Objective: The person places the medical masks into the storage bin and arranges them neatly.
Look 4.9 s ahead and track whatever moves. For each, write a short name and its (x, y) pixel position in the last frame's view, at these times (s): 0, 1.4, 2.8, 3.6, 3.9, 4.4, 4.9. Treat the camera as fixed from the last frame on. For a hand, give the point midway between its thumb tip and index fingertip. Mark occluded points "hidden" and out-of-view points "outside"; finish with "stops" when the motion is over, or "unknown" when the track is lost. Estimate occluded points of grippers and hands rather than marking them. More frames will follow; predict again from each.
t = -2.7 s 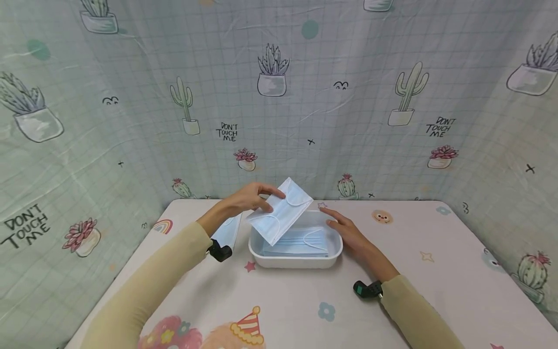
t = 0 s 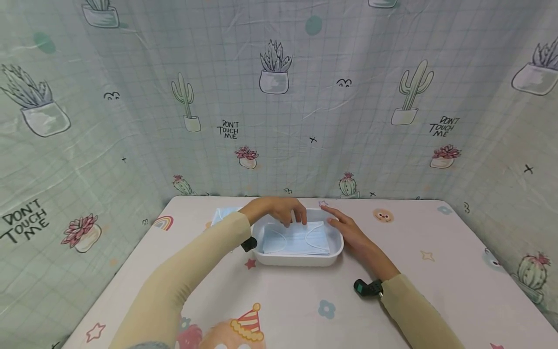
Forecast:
blue medical mask: (223, 216) (223, 216) (223, 216) (223, 216) (218, 227) (214, 226) (212, 227)
left hand: (295, 227) (231, 198) (205, 221) (206, 227) (204, 227) (204, 223) (208, 225)

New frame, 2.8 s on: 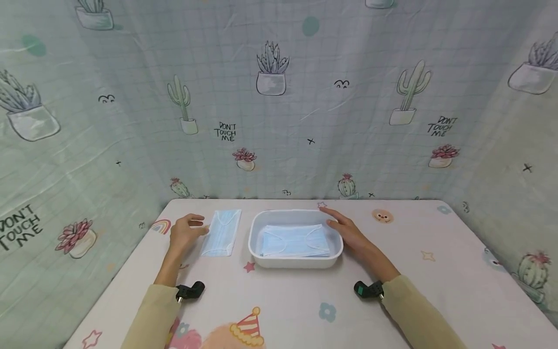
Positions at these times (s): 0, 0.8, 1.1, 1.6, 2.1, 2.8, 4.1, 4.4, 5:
blue medical mask: (222, 233) (222, 233) (216, 233) (212, 232) (210, 233) (211, 233) (209, 228) (210, 224) (218, 214)
left hand: (203, 224) (204, 230) (202, 231) (202, 226) (206, 229) (207, 231) (205, 225) (206, 220) (213, 210)

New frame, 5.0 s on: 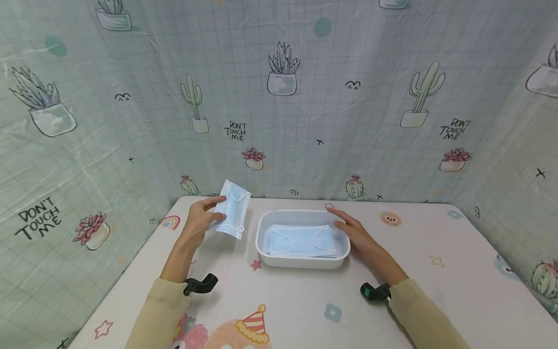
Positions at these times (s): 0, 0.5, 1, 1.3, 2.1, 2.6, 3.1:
blue medical mask: (231, 209) (250, 206) (273, 207) (285, 212) (302, 228) (303, 237) (302, 239)
left hand: (222, 208) (240, 204) (264, 204) (278, 207) (297, 220) (299, 229) (297, 233)

